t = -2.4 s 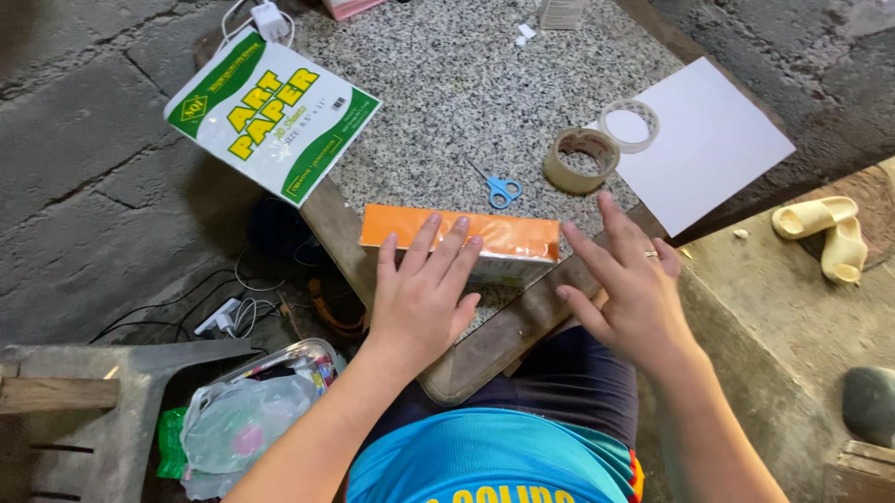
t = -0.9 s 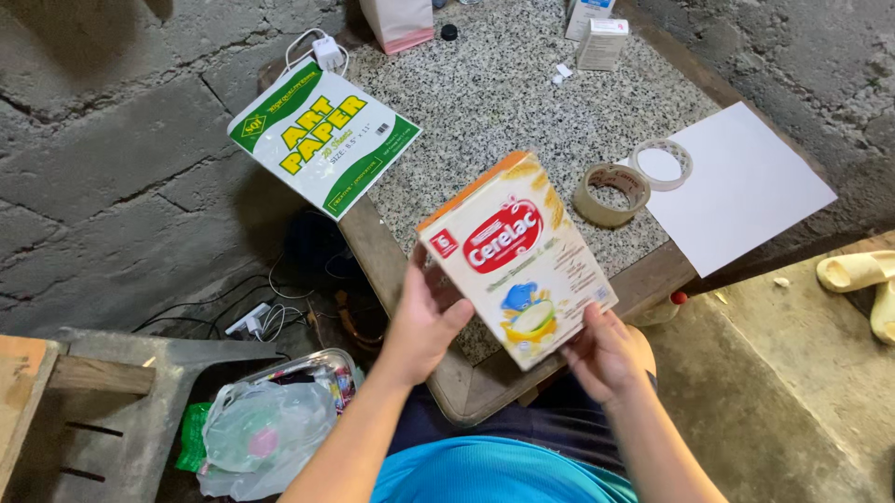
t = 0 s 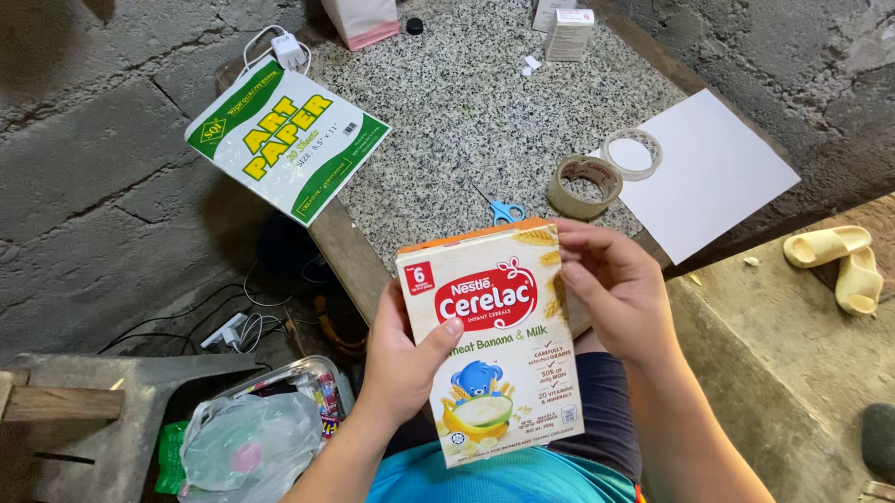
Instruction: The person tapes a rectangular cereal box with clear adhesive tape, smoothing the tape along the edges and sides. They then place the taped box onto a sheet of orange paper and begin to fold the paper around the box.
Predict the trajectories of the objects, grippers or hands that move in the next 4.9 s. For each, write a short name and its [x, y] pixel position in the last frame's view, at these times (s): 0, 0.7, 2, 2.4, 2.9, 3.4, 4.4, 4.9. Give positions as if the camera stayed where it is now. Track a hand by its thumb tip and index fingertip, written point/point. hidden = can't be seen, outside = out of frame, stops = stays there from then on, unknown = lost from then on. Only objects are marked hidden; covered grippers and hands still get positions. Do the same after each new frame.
Cerelac cereal box with orange sides: [489, 342] [483, 352] [489, 272] [472, 254] [465, 258] stops
wide roll of clear packing tape: [585, 186] [585, 186] [585, 186] [585, 186] [584, 192] [588, 236] [563, 374] [531, 379]
left hand: [455, 321]/[433, 275] [451, 337]/[433, 279] [461, 305]/[434, 246] [444, 288]/[415, 223] [438, 297]/[381, 216] [471, 353]/[449, 313] [549, 385]/[533, 352] [492, 359]/[485, 351]
right hand: [568, 268]/[565, 236] [558, 274]/[547, 245] [555, 281]/[565, 222] [599, 238]/[619, 184] [581, 219]/[585, 204] [609, 272]/[614, 260] [585, 391]/[586, 375] [543, 409]/[547, 362]

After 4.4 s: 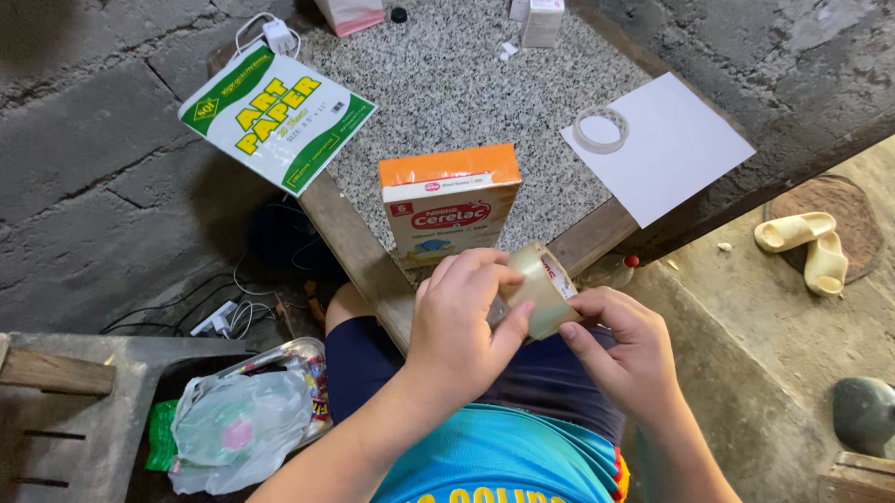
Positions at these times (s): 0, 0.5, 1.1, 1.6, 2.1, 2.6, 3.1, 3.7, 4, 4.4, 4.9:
wide roll of clear packing tape: [540, 291] [512, 303] [495, 300] [501, 327] [454, 297] [444, 338] [442, 313] [471, 333] [471, 323] [454, 313] [454, 313]
left hand: [529, 310]/[515, 281] [478, 295]/[472, 289] [471, 298]/[463, 295] [473, 299]/[459, 306] [449, 298]/[435, 296] [432, 298]/[421, 296] [390, 290]/[378, 288] [339, 377]/[350, 371] [363, 338]/[373, 336] [410, 304]/[413, 307] [395, 295]/[406, 297]
right hand: [565, 327]/[566, 314] [527, 347]/[530, 304] [508, 325]/[515, 280] [508, 345]/[512, 329] [467, 371]/[457, 318] [445, 359]/[443, 335] [453, 346]/[472, 332] [475, 354]/[491, 338] [489, 344]/[490, 321] [514, 197]/[515, 186] [500, 182]/[507, 181]

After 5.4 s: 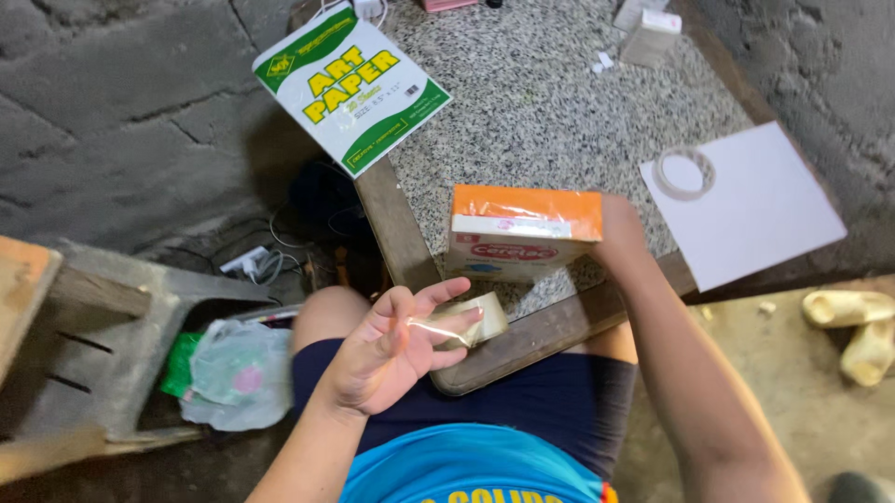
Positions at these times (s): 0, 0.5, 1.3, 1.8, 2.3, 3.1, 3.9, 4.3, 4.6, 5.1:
wide roll of clear packing tape: [473, 320] [473, 320] [473, 320] [473, 320] [473, 320] [473, 320] [503, 324] [634, 269] [641, 192] [641, 198]
small blue-handled scissors: hidden [654, 241] [449, 382] [459, 372] [476, 388] hidden hidden hidden [584, 262] [584, 262]
left hand: [393, 327]/[401, 328] [366, 339]/[374, 343] [368, 331]/[379, 332] [374, 342]/[387, 340] [377, 335]/[386, 335] [372, 333]/[380, 334] [371, 344]/[377, 341] [370, 342]/[365, 343] [396, 339]/[385, 333] [422, 361]/[404, 352]
right hand: [570, 218]/[579, 212] [646, 253]/[645, 237] [488, 412]/[443, 383] [476, 404]/[458, 379] [506, 426]/[464, 393] [577, 262]/[587, 233] [506, 358]/[496, 303] [620, 289]/[652, 248] [624, 213]/[631, 182] [591, 280]/[610, 232]

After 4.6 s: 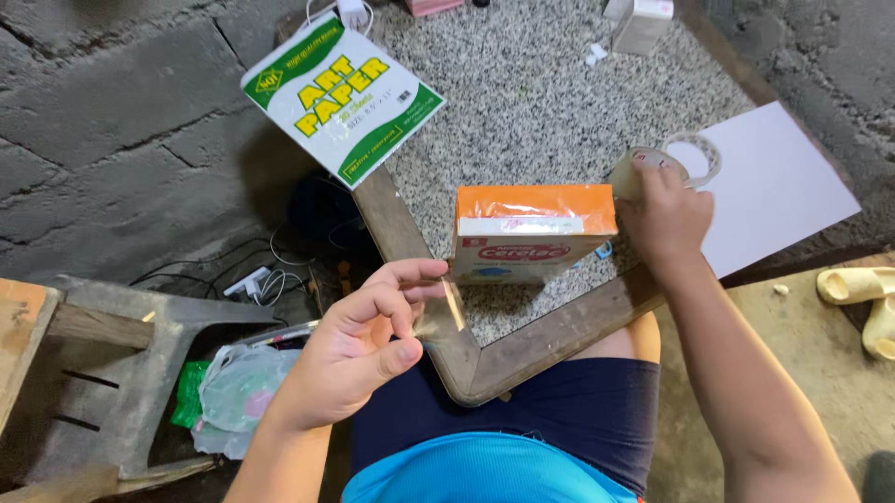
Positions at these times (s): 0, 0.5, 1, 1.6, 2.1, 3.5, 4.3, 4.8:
left hand: [415, 350]/[401, 344] [445, 372]/[424, 363] [453, 373]/[435, 364] [487, 355]/[471, 343] [488, 241]/[485, 243] [480, 234]/[468, 221] stops
right hand: [630, 199]/[636, 167] [608, 272]/[624, 221] [567, 326]/[597, 277] [559, 301]/[556, 298] [601, 243]/[600, 248] [570, 232]/[579, 200] [569, 230]/[586, 195] [567, 228]/[585, 193]

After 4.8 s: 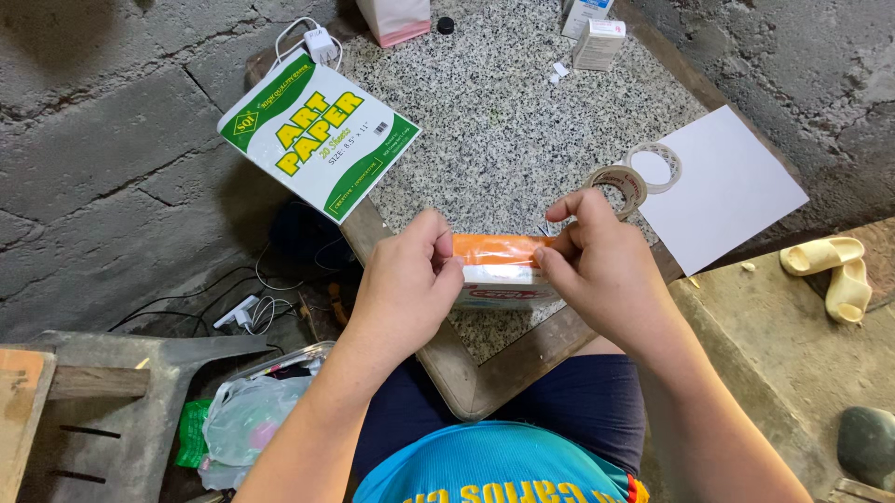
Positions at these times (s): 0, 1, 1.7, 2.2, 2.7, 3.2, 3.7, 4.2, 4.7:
left hand: [455, 259]/[441, 251] [474, 297]/[478, 265] [469, 289]/[477, 260] [462, 289]/[492, 260] [445, 318]/[456, 294] [502, 296]/[513, 247] [490, 298]/[498, 250] [454, 287]/[471, 246] [472, 284]/[478, 237]
right hand: [541, 252]/[555, 218] [540, 258]/[552, 234] [512, 338]/[502, 260] [531, 349]/[492, 274] [563, 335]/[517, 289] [572, 325]/[520, 293] [515, 294]/[501, 238] [533, 293]/[519, 247] [543, 293]/[525, 250]

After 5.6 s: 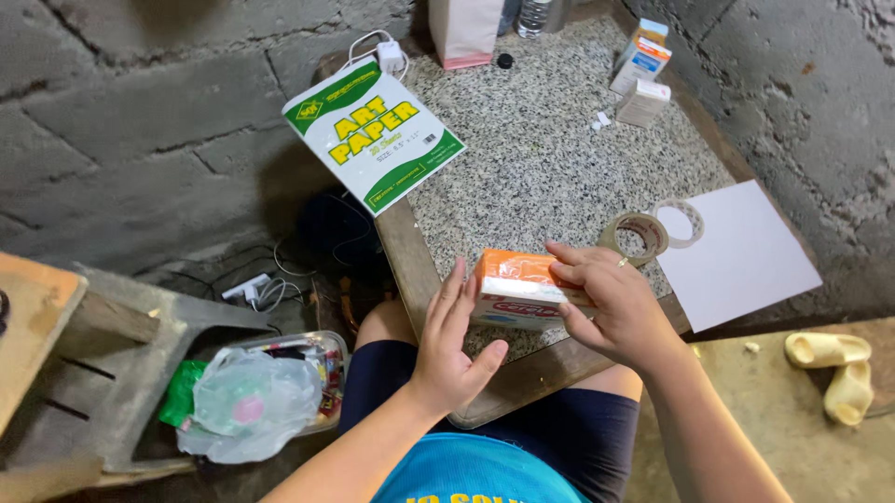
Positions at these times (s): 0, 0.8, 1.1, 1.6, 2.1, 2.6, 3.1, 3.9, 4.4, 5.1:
Cerelac cereal box with orange sides: [533, 289] [526, 291] [524, 295] [542, 294] [539, 290] [506, 277] [511, 259] [528, 264] stops
wide roll of clear packing tape: [633, 239] [633, 239] [633, 239] [633, 239] [633, 239] [633, 239] [625, 240] [638, 260] [608, 309] [565, 320]
left hand: [503, 344]/[470, 272] [502, 351]/[470, 275] [507, 322]/[471, 263] [533, 314]/[519, 271] [480, 328]/[477, 265] [472, 296]/[471, 247] [484, 295]/[488, 232] [584, 310]/[577, 259] [594, 334]/[605, 301] [543, 324]/[540, 313]
right hand: [560, 305]/[559, 271] [564, 305]/[562, 273] [567, 307]/[563, 274] [559, 320]/[549, 268] [590, 317]/[606, 267] [553, 312]/[564, 271] [613, 268]/[623, 250] [670, 296]/[671, 282] [644, 342]/[639, 325] [597, 350]/[591, 330]

